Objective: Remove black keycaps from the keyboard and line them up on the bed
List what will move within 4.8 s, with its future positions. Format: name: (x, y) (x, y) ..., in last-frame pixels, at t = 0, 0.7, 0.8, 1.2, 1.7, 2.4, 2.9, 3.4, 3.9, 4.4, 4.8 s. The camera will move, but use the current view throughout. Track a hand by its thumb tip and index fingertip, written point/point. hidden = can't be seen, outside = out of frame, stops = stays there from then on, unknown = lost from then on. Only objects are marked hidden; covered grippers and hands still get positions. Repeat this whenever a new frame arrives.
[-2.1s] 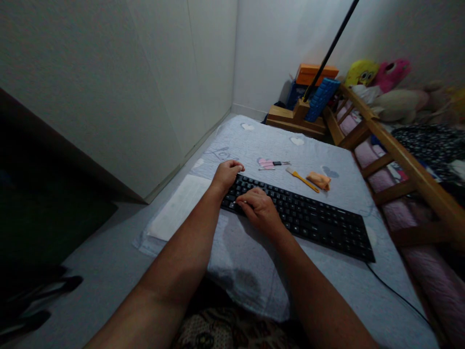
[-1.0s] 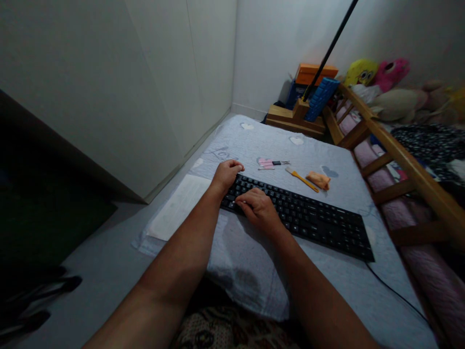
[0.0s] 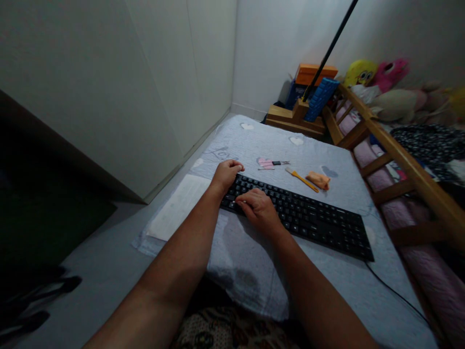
left hand: (242, 168)/(243, 169) (242, 167)/(243, 169) (242, 168)/(243, 169) (242, 167)/(242, 168) (242, 167)/(242, 168) (242, 167)/(242, 168) (242, 167)/(242, 168) (242, 167)/(241, 167) (239, 165)/(238, 164) (235, 162)/(235, 161) (234, 160)/(234, 159)

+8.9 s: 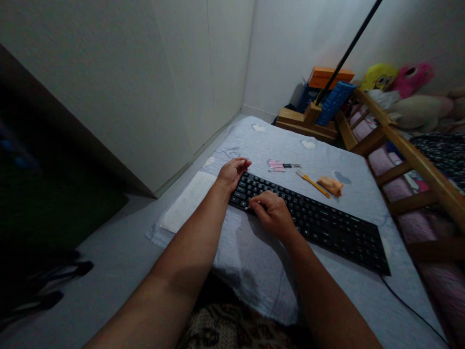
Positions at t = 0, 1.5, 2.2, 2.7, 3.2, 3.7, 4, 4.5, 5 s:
small cotton swab: (255, 203) (253, 197) (246, 193) (242, 194) stops
right hand: (253, 203)/(249, 208) (250, 198)/(244, 201) (242, 194)/(237, 197) (240, 195)/(234, 197) stops

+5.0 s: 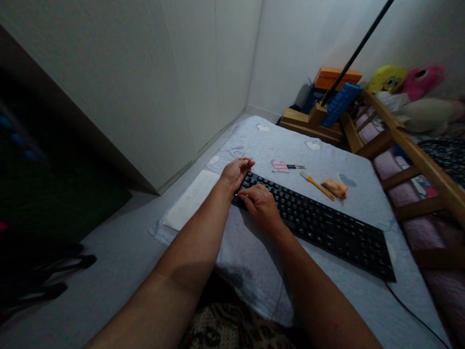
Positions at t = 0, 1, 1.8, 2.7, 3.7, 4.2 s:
right hand: (241, 196)/(235, 197) (245, 199)/(240, 203) (245, 198)/(240, 202) (249, 196)/(244, 203) stops

